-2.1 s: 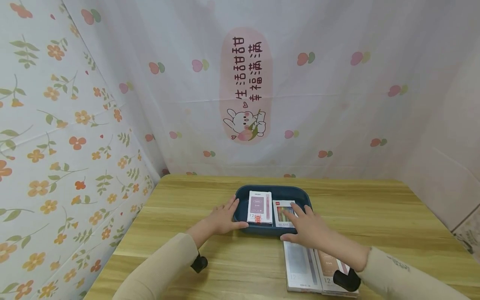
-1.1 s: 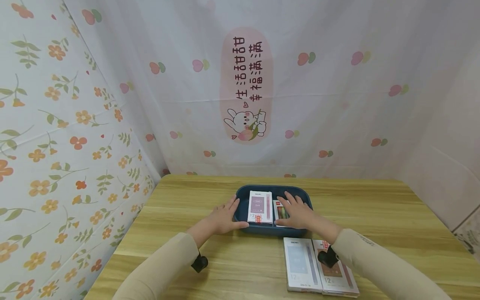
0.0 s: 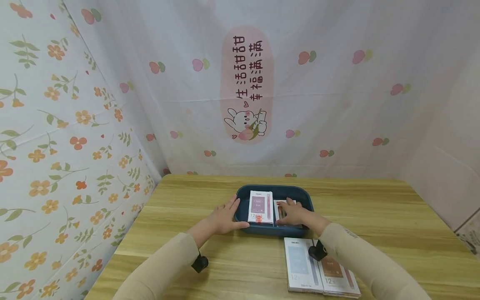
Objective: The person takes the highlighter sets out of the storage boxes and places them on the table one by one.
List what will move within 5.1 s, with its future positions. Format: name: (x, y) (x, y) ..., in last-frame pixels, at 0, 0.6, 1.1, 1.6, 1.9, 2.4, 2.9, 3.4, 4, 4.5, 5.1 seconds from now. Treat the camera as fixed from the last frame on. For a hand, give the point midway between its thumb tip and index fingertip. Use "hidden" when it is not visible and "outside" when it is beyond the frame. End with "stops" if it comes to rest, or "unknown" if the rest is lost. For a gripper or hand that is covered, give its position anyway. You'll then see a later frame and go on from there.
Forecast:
white box of rainbow-colored pens: (286, 214) (286, 214) (288, 214) (287, 214) (288, 214) (288, 213) (288, 213) (290, 211) (291, 206) (289, 212) (276, 238)
right hand: (280, 214) (280, 214) (281, 212) (281, 213) (280, 213) (281, 212) (281, 212) (282, 206) (282, 198) (278, 204) (263, 231)

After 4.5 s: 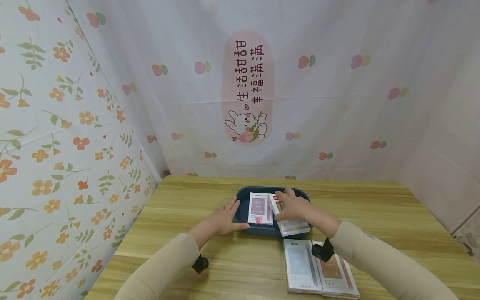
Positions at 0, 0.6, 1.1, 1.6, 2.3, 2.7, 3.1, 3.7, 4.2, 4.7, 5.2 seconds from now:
white box of rainbow-colored pens: (289, 213) (276, 239) (267, 268) (260, 272) (260, 268) (261, 267) (261, 267) (262, 267) (268, 266) (272, 265) (276, 263)
right hand: (278, 206) (263, 232) (253, 262) (247, 268) (248, 269) (249, 268) (248, 270) (250, 283) (254, 276) (258, 271) (262, 267)

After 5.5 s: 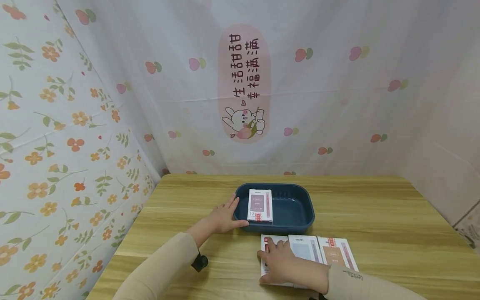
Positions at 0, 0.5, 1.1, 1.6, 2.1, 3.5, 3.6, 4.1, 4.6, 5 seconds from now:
right hand: (262, 269) (263, 271) (263, 245) (275, 220) (289, 208) (297, 209) stops

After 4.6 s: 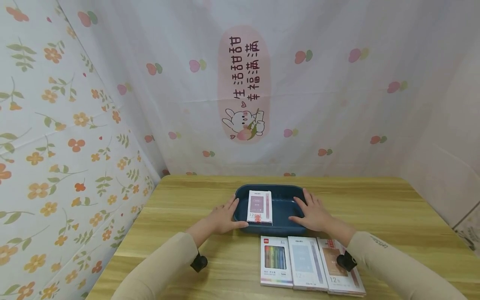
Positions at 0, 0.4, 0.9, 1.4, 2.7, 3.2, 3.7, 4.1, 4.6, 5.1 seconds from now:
white and purple highlighter box: (259, 207) (259, 207) (261, 206) (260, 205) (260, 205) (260, 205) (259, 205) (258, 205) (258, 202) (253, 199)
left hand: (246, 212) (252, 203) (264, 205) (268, 206) (275, 207) (275, 208) (269, 208) (268, 207) (268, 205) (263, 202)
right hand: (296, 209) (296, 208) (299, 214) (301, 214) (303, 213) stops

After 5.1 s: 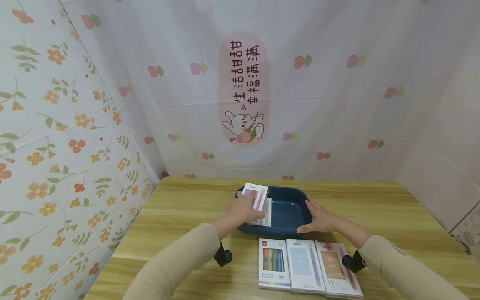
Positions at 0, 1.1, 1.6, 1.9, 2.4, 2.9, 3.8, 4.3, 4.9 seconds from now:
white and purple highlighter box: (252, 202) (239, 221) (235, 238) (234, 247) (235, 260) (239, 258) (244, 261) stops
left hand: (262, 204) (247, 225) (242, 243) (242, 253) (244, 263) (250, 263) (255, 266) (254, 251) (262, 209)

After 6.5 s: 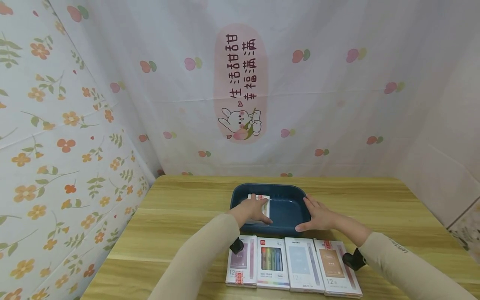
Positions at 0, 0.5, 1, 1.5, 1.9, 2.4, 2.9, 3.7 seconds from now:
white and yellow-green highlighter box: (258, 209) (258, 209) (258, 209) (256, 207) (254, 206) (252, 202) (248, 199) (228, 208)
left hand: (273, 212) (274, 211) (274, 210) (271, 208) (269, 206) (268, 201) (261, 198) (239, 209)

